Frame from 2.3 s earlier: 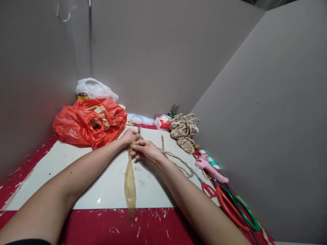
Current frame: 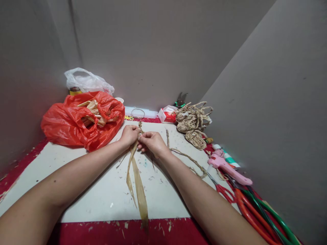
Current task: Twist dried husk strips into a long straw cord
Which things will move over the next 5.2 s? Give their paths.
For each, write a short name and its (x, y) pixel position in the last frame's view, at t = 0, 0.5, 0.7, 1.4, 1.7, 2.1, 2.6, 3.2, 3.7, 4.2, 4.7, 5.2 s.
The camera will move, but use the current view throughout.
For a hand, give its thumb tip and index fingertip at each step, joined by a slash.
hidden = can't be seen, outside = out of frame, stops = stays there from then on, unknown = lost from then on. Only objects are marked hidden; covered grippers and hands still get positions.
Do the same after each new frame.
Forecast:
twisted straw cord: (173, 150) (172, 150) (172, 150) (166, 150) (167, 150) (167, 151) (151, 140) (142, 133) (142, 132) (143, 134) (140, 129) (149, 138)
narrow dried husk strip: (129, 174) (127, 174) (127, 173) (140, 155) (146, 148) (133, 144) (130, 189) stops
right hand: (137, 137)/(140, 140) (138, 137)/(139, 141) (136, 138)/(139, 140) (233, 90)/(240, 99) outside (133, 150)/(133, 154) (147, 124)/(145, 128) (144, 132)/(144, 138) (145, 132)/(143, 131) (144, 132)/(145, 133) (142, 132)/(140, 134) (146, 122)/(144, 128)

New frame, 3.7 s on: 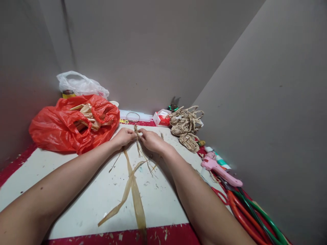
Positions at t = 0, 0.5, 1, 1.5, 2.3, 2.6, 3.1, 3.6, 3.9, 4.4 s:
twisted straw cord: (137, 136) (137, 138) (135, 133) (144, 142) (136, 131) (136, 132) (137, 133) (137, 130) (139, 133) (139, 134)
left hand: (138, 135)/(138, 139) (137, 136)/(138, 139) (137, 133)/(133, 136) (135, 133)/(134, 134) (137, 134)/(138, 136) (138, 138)/(139, 139) (135, 136)/(135, 137) (144, 145)/(143, 148) (137, 128)/(137, 130) (139, 134)/(140, 139)
right hand: (140, 136)/(138, 135) (139, 136)/(140, 137) (137, 136)/(135, 137) (141, 126)/(139, 132) (135, 132)/(138, 137) (137, 134)/(139, 137) (137, 135)/(142, 137) (138, 135)/(144, 135) (139, 134)/(141, 135) (140, 137)/(142, 138)

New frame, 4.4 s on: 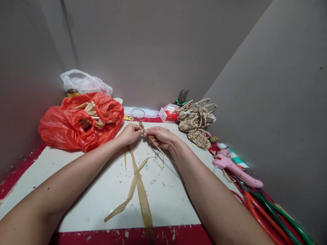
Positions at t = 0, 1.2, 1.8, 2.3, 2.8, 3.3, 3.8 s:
twisted straw cord: (144, 131) (140, 130) (152, 140) (142, 135) stops
left hand: (143, 131)/(145, 136) (142, 133)/(136, 134) (141, 131)/(140, 131) (145, 133)/(143, 137) (143, 139)/(143, 141) (139, 130)/(140, 134) (143, 134)/(144, 139)
right hand: (145, 134)/(147, 135) (143, 137)/(140, 140) (148, 122)/(149, 130) (142, 134)/(147, 138) (141, 135)/(148, 136) (142, 135)/(142, 136) (143, 138)/(144, 142)

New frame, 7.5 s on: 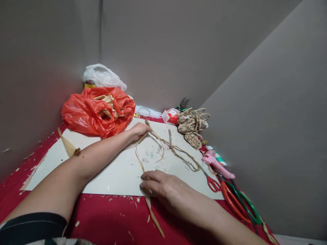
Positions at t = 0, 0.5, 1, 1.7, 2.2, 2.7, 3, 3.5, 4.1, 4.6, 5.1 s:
twisted straw cord: (170, 146) (173, 146) (172, 146) (151, 129) (154, 128) (153, 128) (158, 133) (158, 131) (151, 127) (151, 128) (152, 124)
narrow dried husk strip: hidden (176, 187) (166, 189) (153, 149) (151, 151) (152, 150) (159, 145) (156, 174) stops
left hand: (153, 131)/(152, 132) (154, 129)/(152, 131) (153, 130)/(152, 131) (152, 129)/(151, 130) (154, 127)/(152, 128) (154, 127)/(153, 129) (154, 127)/(154, 128) (154, 127)/(154, 128) (154, 129)/(152, 131) (151, 131)/(149, 133) (159, 142)/(157, 142)

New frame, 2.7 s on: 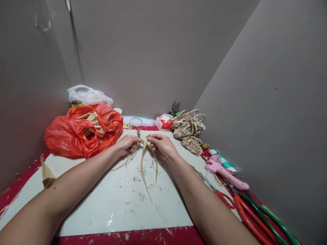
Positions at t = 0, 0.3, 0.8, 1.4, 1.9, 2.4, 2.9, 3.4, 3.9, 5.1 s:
twisted straw cord: (142, 141) (148, 146) (147, 144) (139, 140) (140, 141) (140, 137) (144, 139) (145, 139) (145, 139) (142, 137)
narrow dried husk strip: (142, 167) (149, 161) (147, 198) (147, 198) (147, 198) (147, 198) (147, 198) (145, 195) (138, 195) (138, 172)
left hand: (142, 140)/(142, 142) (142, 140)/(142, 142) (142, 140)/(142, 141) (142, 142)/(141, 144) (140, 144)/(138, 147) (149, 156)/(147, 157) (142, 154)/(134, 157) (142, 162)/(140, 164) (143, 161)/(141, 162) (143, 140)/(140, 142)
right hand: (147, 139)/(150, 138) (155, 135)/(158, 134) (150, 136)/(150, 138) (138, 140)/(144, 146) (140, 144)/(142, 146) (140, 143)/(144, 144) (146, 140)/(148, 141) (147, 139)/(148, 140) (146, 140)/(147, 141) (142, 140)/(148, 144)

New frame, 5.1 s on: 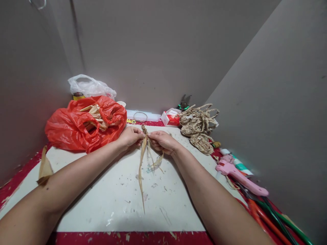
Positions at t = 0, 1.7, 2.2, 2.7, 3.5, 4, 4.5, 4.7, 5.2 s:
narrow dried husk strip: (141, 170) (143, 159) (142, 162) (136, 160) (134, 162) (121, 164) (125, 165) (126, 165) (124, 155)
right hand: (146, 136)/(152, 140) (150, 135)/(158, 137) (149, 135)/(155, 137) (147, 135)/(154, 139) (145, 138)/(149, 142) (144, 141)/(149, 145) (143, 139)/(149, 141) (142, 138)/(149, 140) (146, 137)/(148, 138)

